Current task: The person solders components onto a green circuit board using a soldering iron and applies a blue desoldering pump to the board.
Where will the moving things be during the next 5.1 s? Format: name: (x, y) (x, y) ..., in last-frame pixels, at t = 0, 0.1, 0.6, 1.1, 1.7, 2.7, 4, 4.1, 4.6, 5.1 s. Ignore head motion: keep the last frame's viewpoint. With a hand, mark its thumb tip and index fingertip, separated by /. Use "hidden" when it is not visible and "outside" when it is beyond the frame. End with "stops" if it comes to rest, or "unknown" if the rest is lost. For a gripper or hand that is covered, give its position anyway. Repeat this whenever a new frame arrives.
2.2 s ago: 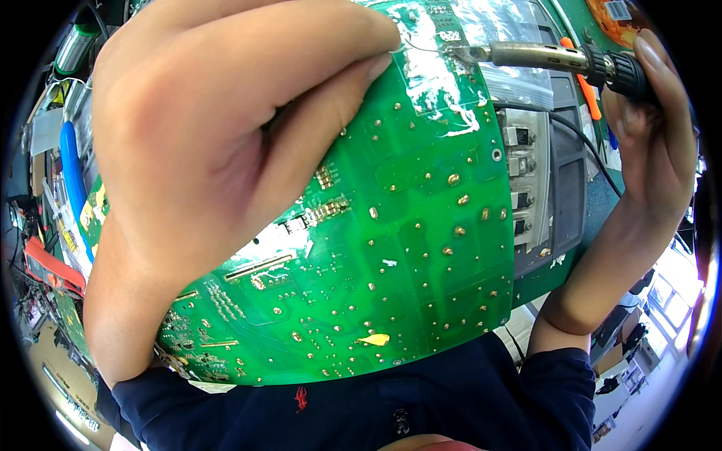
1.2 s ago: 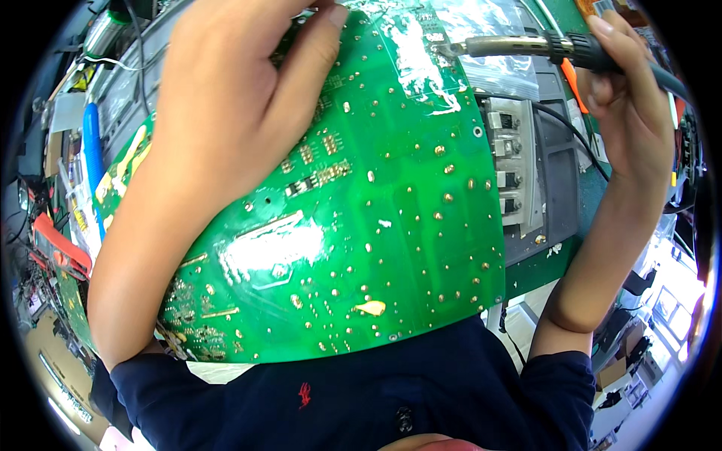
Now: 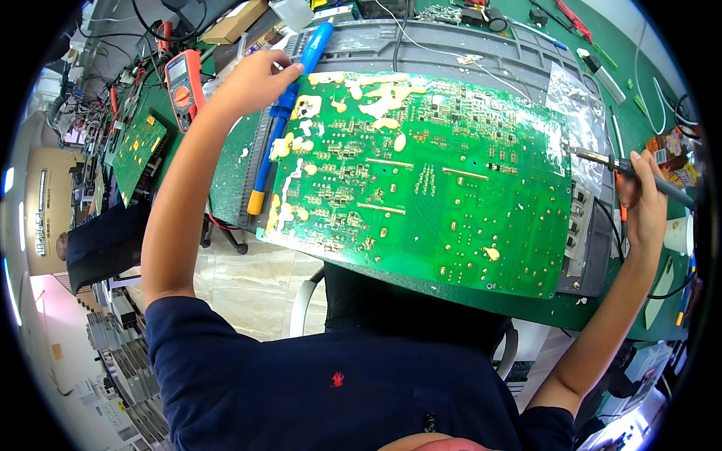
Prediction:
blue desoldering pump: (282, 110) (283, 108) (265, 107) (261, 101) (177, 64) (550, 36) (539, 55) (534, 61) (549, 71) (540, 73)
left hand: (296, 68)/(287, 66) (295, 73)/(287, 67) (275, 104)/(273, 94) (232, 116)/(252, 80) (180, 69)/(186, 47) outside (563, 110)/(603, 80) (566, 126)/(609, 94) (577, 140)/(631, 129) (582, 144)/(624, 133)
right hand: (635, 155)/(640, 174) (633, 155)/(638, 174) (635, 152)/(642, 176) (635, 156)/(641, 179) (633, 155)/(635, 178) (630, 148)/(627, 166) stops

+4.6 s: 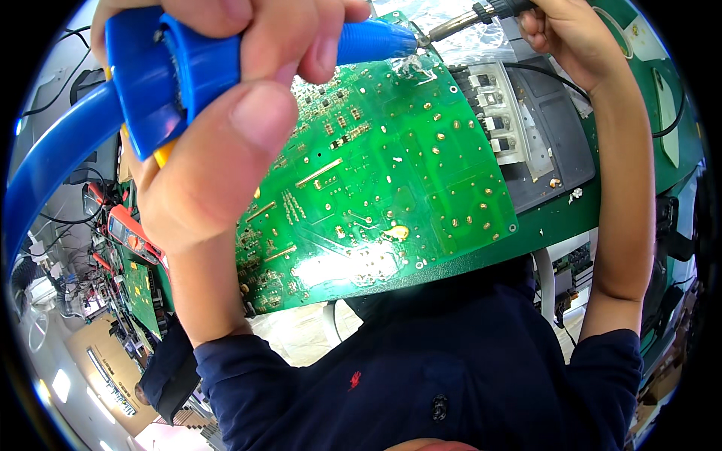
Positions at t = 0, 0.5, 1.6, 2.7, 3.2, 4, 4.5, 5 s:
soldering iron: (494, 9) (494, 11) (506, 14) (538, 30) (535, 26) outside hidden outside
blue desoldering pump: (194, 70) (198, 84) (213, 172) (190, 188) (191, 190) (220, 147) (276, 103) (287, 155)
left hand: (229, 131)/(230, 7) (251, 115)/(246, 21) (251, 147)/(208, 100) (247, 172)/(198, 121) (249, 170)/(198, 114) (244, 129)/(186, 91) (215, 123)/(201, 116) (373, 153)/(340, 149)
right hand: outside outside outside/(540, 8) outside/(561, 13) outside/(563, 9) outside unknown

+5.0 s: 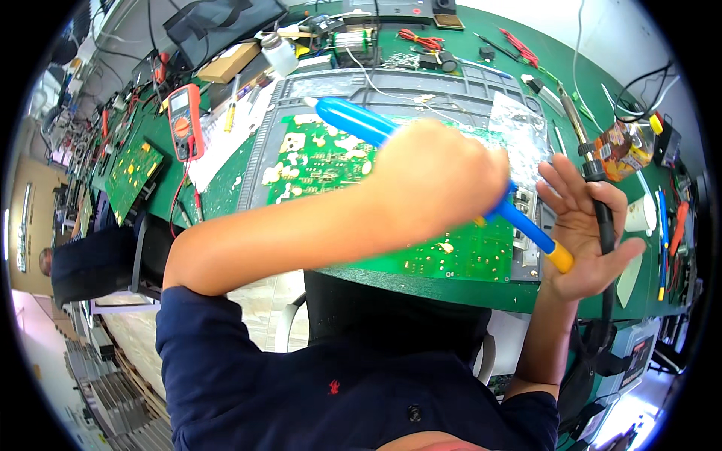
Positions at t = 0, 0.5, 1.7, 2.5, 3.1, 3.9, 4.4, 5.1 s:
soldering iron: (590, 161) (523, 145) (581, 161) (572, 173) (563, 184) (570, 179) (572, 182) (576, 183)
blue desoldering pump: (434, 163) (432, 200) (287, 107) stops
thin silver solder wire: (406, 100) (406, 100) (364, 93) (356, 95) (489, 184) (498, 171) stops
left hand: (473, 193)/(468, 179) (456, 211)/(450, 205) (474, 136)/(485, 120) (479, 134)/(481, 132) (483, 145)/(489, 141) (480, 143)/(484, 138) unknown
right hand: (644, 251)/(598, 181) (571, 221)/(523, 168) (637, 187)/(593, 157) (595, 174)/(581, 164) (584, 171)/(573, 172) (592, 169)/(581, 170) (594, 173)/(582, 172) (603, 177)/(588, 169)

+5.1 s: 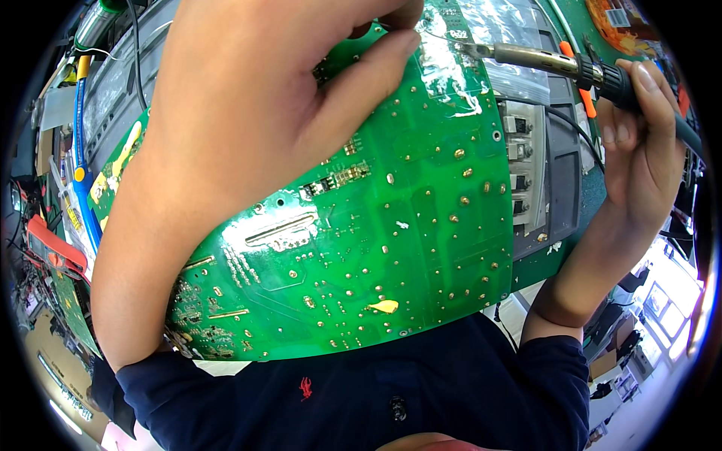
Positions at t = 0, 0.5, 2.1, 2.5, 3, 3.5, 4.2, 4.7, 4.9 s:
soldering iron: (598, 77) (593, 73) (591, 77) (590, 76) (592, 78) (590, 77) (586, 76) (582, 79) (580, 76)
thin silver solder wire: (435, 35) (435, 36) hidden (428, 38) (432, 39) (429, 37) (421, 37) (397, 12) (110, 58)
left hand: (403, 36)/(406, 19) (388, 36)/(388, 21) unknown
right hand: (650, 86)/(619, 59) (645, 81)/(614, 55) (650, 95)/(615, 60) (648, 100)/(618, 61) (649, 99)/(617, 64) (648, 98)/(618, 64) (642, 91)/(610, 61) (632, 77)/(600, 65) (621, 66)/(607, 86)

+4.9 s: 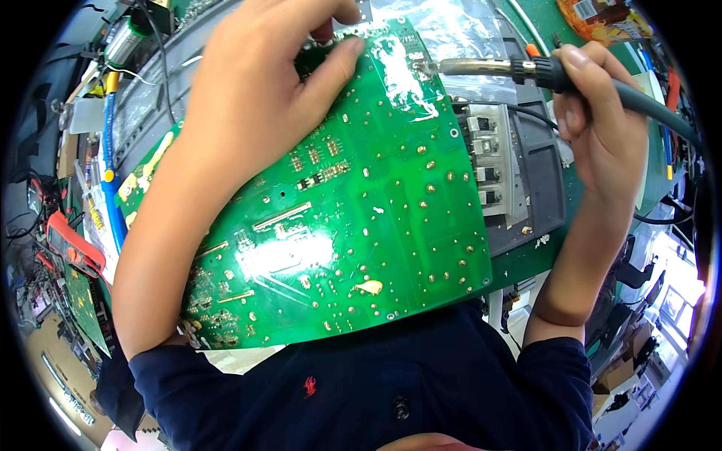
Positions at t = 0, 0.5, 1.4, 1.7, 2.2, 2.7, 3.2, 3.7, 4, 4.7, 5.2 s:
soldering iron: (534, 70) (526, 63) (516, 58) (523, 61) (520, 62) (525, 67) (531, 72) stops
blue desoldering pump: (109, 180) (109, 180) (65, 240) hidden hidden outside outside outside outside outside outside
thin silver solder wire: (141, 78) (236, 53) stops
left hand: (354, 40)/(359, 24) (228, 58)/outside (76, 234)/(62, 223) unknown
right hand: (570, 49)/(561, 73) (552, 42)/(558, 73) (547, 40)/(555, 72) (553, 43)/(557, 79) (549, 47)/(552, 75) (565, 50)/(564, 79) stops

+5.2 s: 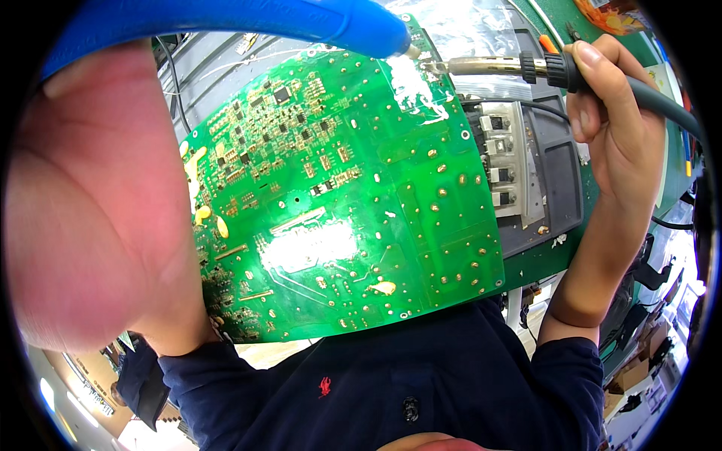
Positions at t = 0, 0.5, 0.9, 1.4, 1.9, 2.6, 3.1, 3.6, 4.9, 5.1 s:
blue desoldering pump: (197, 14) (114, 28) (128, 22) (153, 9) (167, 5) (167, 10) (177, 9) (168, 16) (96, 56) (101, 48)
right hand: (584, 43)/(585, 81) (576, 47)/(582, 90) (577, 43)/(583, 83) (579, 46)/(583, 82) (578, 44)/(580, 80) (577, 43)/(575, 76) (576, 44)/(575, 77) (576, 40)/(571, 72) (572, 40)/(576, 82) (572, 38)/(575, 81)

